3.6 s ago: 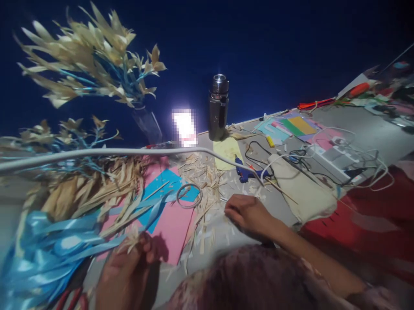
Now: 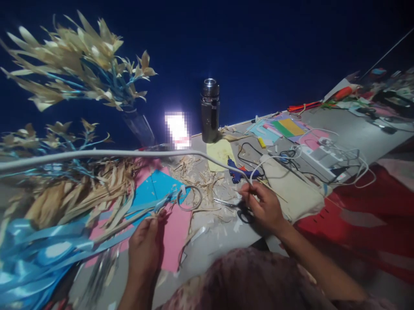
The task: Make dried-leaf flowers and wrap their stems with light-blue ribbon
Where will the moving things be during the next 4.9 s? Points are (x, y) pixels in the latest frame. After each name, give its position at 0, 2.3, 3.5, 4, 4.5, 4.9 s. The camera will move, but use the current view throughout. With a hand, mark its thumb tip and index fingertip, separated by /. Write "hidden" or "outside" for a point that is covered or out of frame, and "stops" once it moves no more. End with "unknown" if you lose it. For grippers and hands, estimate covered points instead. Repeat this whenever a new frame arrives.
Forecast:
small dried-leaf flower: (154, 216) (100, 238) (148, 222) (157, 207) (165, 193) (171, 183)
thin dried-leaf tying strip: hidden hidden (178, 164) (181, 165) (198, 153) (197, 149)
left hand: (159, 215)/(161, 215) (108, 232)/(111, 236) (163, 225)/(152, 225) unknown

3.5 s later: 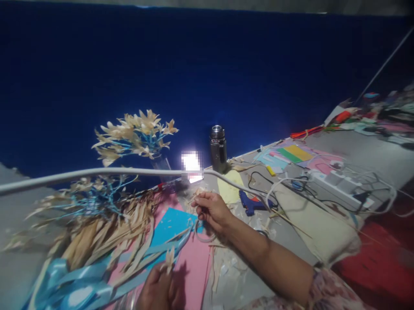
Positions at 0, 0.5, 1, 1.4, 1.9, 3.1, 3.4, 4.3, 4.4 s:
small dried-leaf flower: (169, 260) (178, 243) (185, 228) (190, 217) (187, 216) (192, 188) stops
thin dried-leaf tying strip: (196, 198) (199, 200) (213, 187) (211, 184) (216, 176) (205, 205) stops
right hand: (194, 198)/(198, 200) (200, 202)/(196, 204) (212, 187)/(211, 190) (208, 178)/(210, 184) (215, 172)/(213, 168) (211, 205)/(204, 212) (213, 206)/(205, 212) (211, 211)/(203, 218) (211, 211)/(203, 218)

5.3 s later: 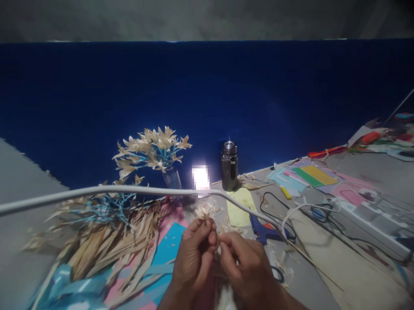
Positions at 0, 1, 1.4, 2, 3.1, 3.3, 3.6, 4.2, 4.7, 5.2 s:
small dried-leaf flower: (206, 213) (212, 216) (217, 230) (225, 249) (217, 216) (217, 241) (174, 271) (188, 257) (182, 262) (200, 272)
thin dried-leaf tying strip: (218, 238) (225, 236) (226, 239) (231, 256) (230, 237) (223, 245) (208, 274) (206, 263) (201, 259) (204, 269)
left hand: (215, 223)/(211, 224) (223, 230)/(227, 232) (226, 236)/(226, 244) (230, 252)/(234, 261) (234, 235)/(227, 214) (232, 243)/(231, 233) (196, 266)/(208, 267) (208, 257)/(213, 256) (177, 258)/(179, 270) (190, 263)/(191, 286)
right hand: (227, 242)/(215, 248) (234, 239)/(225, 238) (234, 244)/(226, 243) (240, 249)/(232, 257) (235, 234)/(228, 238) (228, 239)/(222, 247) (217, 264)/(213, 271) (209, 252)/(201, 256) (209, 253)/(205, 259) (203, 267)/(199, 274)

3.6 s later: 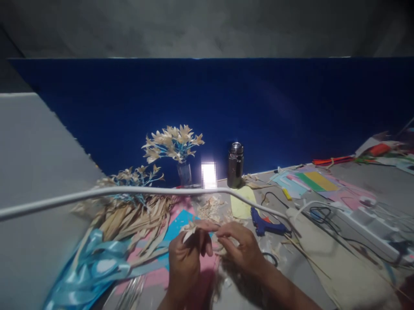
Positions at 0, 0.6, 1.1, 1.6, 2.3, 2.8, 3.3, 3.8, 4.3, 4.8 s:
small dried-leaf flower: (190, 229) (198, 228) (195, 228) (208, 234) (212, 240) (216, 242) (217, 237) (219, 236) (220, 241) (222, 237)
thin dried-leaf tying strip: (214, 238) (211, 234) (208, 230) (211, 232) hidden hidden hidden hidden hidden hidden
left hand: (206, 226)/(214, 232) (214, 227)/(218, 229) (191, 223)/(191, 234) (202, 225)/(201, 243) (212, 238)/(208, 252) (217, 239)/(214, 255) (220, 238)/(218, 250) (218, 233)/(217, 236) (217, 233)/(216, 244) (218, 230)/(217, 245)
right hand: (221, 234)/(217, 239) (214, 228)/(207, 230) (214, 229)/(211, 233) (211, 232)/(208, 236) (216, 236)/(211, 241) (218, 236)/(214, 235) (221, 233)/(218, 237) (224, 230)/(220, 236) (223, 235)/(221, 241) (224, 234)/(222, 240)

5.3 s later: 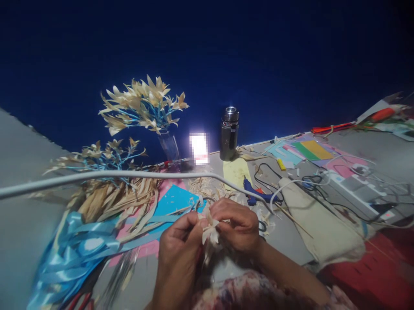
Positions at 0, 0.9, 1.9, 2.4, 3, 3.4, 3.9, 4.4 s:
small dried-leaf flower: (210, 228) (212, 236) (211, 208) (211, 199) (208, 206) (199, 211) (189, 203) (180, 182)
left hand: (212, 218)/(205, 231) (214, 228)/(208, 235) (209, 208)/(215, 209) (215, 209)/(219, 211) (206, 209)/(210, 208) (209, 212)/(210, 220) (207, 203)/(205, 206) (201, 198)/(198, 197)
right hand: (214, 222)/(207, 228) (214, 225)/(208, 232) (214, 201)/(208, 198) (217, 202)/(220, 188) (215, 203)/(212, 211) (210, 208)/(205, 214) (208, 212)/(205, 219) (207, 218)/(205, 223)

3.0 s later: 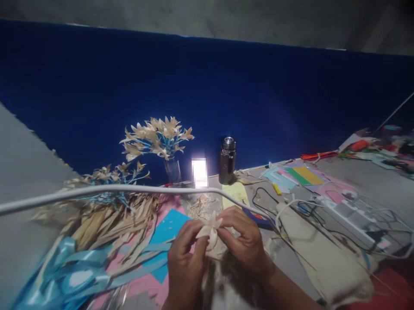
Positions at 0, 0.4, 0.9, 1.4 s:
small dried-leaf flower: (211, 227) (203, 232) (194, 223) (185, 204)
left hand: (209, 231)/(212, 231) (212, 233)/(213, 241) (212, 224)/(208, 227) (204, 220)/(200, 220)
right hand: (217, 225)/(215, 232) (213, 230)/(209, 236) (210, 236)/(207, 243) (209, 243)/(206, 248)

